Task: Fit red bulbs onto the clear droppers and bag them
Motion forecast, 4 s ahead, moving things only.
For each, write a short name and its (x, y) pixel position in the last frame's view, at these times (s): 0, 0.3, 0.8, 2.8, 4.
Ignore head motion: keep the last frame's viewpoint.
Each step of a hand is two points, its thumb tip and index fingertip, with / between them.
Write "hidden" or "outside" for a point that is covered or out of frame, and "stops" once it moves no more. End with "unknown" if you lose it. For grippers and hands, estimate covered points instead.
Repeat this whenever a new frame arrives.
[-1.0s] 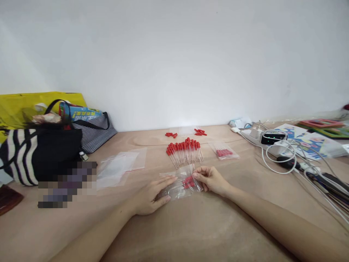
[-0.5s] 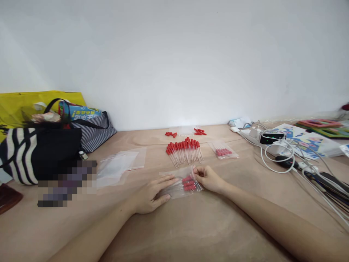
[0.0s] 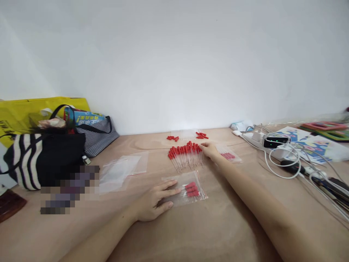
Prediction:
red-bulb dropper: (202, 154) (202, 154) (215, 166) (185, 186) hidden
right hand: (200, 147)/(200, 147) (199, 147)/(199, 147) (222, 152)/(222, 152) unknown

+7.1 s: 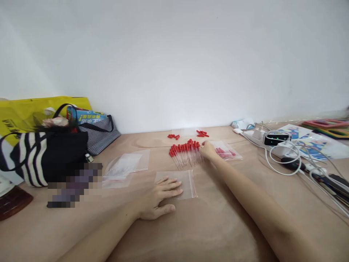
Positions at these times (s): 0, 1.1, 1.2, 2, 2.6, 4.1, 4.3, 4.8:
clear zip bag: (176, 185) (177, 183) (178, 182) (181, 183) (183, 183) (185, 183) (185, 186) (187, 185)
red-bulb dropper: (200, 152) (206, 144) (205, 149) (212, 170) (195, 178) (189, 188) stops
right hand: (201, 149)/(201, 146) (204, 135)/(206, 135) (210, 138)/(213, 137) (221, 157)/(223, 156) (204, 172)/(205, 170) (200, 189)/(198, 184) (203, 191)/(198, 178) (196, 144)/(195, 143)

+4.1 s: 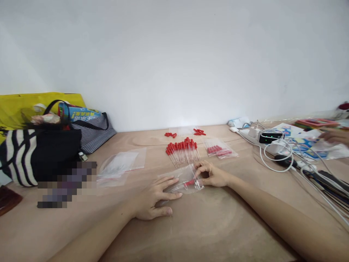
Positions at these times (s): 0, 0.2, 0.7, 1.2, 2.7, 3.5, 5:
red-bulb dropper: hidden hidden (194, 148) (195, 140) (186, 183) (184, 181) hidden
red-bulb dropper: hidden hidden hidden hidden hidden (195, 148) (188, 178)
left hand: (172, 214)/(182, 196) (171, 214)/(182, 188) (174, 214)/(184, 185) unknown
right hand: (196, 186)/(194, 182) (198, 189)/(194, 175) (192, 142)/(191, 141) (189, 134)/(190, 136) (192, 176)/(197, 183) (191, 139)/(191, 142) (195, 172)/(193, 174)

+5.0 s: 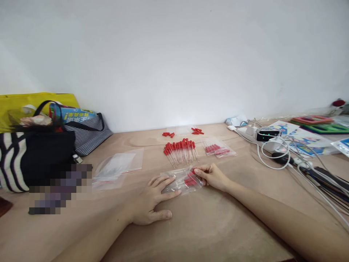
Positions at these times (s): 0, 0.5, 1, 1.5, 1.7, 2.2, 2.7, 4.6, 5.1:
red-bulb dropper: hidden hidden (190, 147) (205, 144) (209, 161) (200, 166) (186, 175) hidden hidden
right hand: (193, 172)/(192, 175) (193, 171)/(192, 177) (186, 139)/(186, 140) (205, 132)/(205, 136) (219, 147)/(220, 151) (209, 155)/(210, 159) (193, 172)/(195, 169) unknown

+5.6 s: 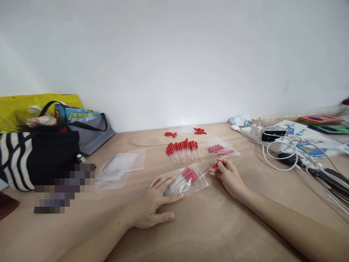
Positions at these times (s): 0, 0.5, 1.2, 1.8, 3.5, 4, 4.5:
clear zip bag: (184, 181) (184, 182) (185, 183) (194, 185) (214, 151) (213, 147) (213, 147)
clear zip bag: hidden hidden hidden hidden (151, 181) (159, 182) (163, 184)
red-bulb dropper: (207, 171) (197, 180) (189, 189) (195, 191) hidden hidden hidden
left hand: (175, 219)/(185, 197) (174, 218)/(185, 197) (174, 219)/(185, 199) (173, 218)/(185, 198) (161, 184)/(165, 172) (165, 196)/(171, 182) (161, 199)/(167, 174)
right hand: (216, 161)/(218, 162) (202, 176)/(205, 177) (198, 177)/(202, 175) (202, 172)/(208, 175) (205, 158)/(203, 155) unknown

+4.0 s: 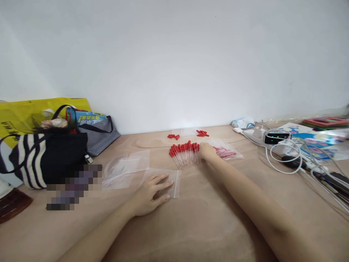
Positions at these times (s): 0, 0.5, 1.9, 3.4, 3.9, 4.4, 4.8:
clear zip bag: (162, 183) (167, 184) (183, 186) (187, 185) stops
red-bulb dropper: hidden (205, 155) (195, 176) (188, 183) stops
red-bulb dropper: hidden hidden hidden (197, 151) (214, 153) (210, 165) (193, 178)
left hand: (168, 197)/(174, 183) (165, 199)/(170, 175) (179, 199)/(180, 180) (170, 198)/(177, 185) (170, 197)/(178, 184) (170, 196)/(176, 176) (170, 197)/(175, 176)

